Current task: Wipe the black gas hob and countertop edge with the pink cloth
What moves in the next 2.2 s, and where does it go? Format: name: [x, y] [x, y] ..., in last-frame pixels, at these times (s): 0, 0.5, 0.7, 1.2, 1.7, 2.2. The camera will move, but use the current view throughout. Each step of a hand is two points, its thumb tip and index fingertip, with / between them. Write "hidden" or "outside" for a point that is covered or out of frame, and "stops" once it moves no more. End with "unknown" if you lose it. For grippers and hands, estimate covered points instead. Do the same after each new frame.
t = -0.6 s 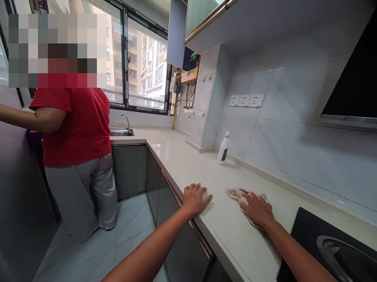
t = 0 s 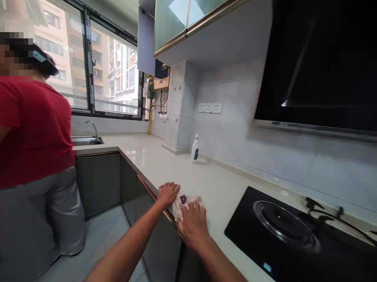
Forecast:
pink cloth with purple patch: [187, 207] [217, 240] outside outside outside outside
left hand: [178, 187]/[180, 187] [207, 203]/[207, 201] [233, 223]/[231, 215] [255, 244]/[248, 233] [255, 244]/[248, 234] [248, 240]/[244, 231]
right hand: [178, 221]/[181, 207] [218, 269]/[212, 249] outside unknown

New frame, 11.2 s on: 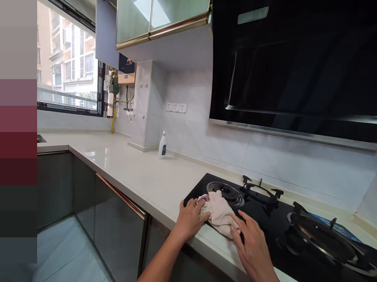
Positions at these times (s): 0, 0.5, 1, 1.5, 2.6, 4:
pink cloth with purple patch: [219, 212] [212, 207] [248, 244] [239, 239] hidden [216, 234]
left hand: [207, 214]/[205, 204] [204, 209]/[206, 202] [207, 209]/[204, 204] [207, 211]/[204, 205] [207, 214]/[204, 206] [200, 213]/[203, 205]
right hand: [234, 230]/[232, 217] [213, 211]/[212, 206] [259, 252]/[256, 244] [240, 249]/[242, 236] unknown

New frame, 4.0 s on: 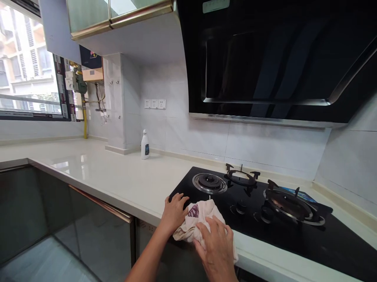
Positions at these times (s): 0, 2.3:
pink cloth with purple patch: [201, 222] [235, 238]
right hand: [202, 235]/[199, 223] [241, 257]/[233, 241]

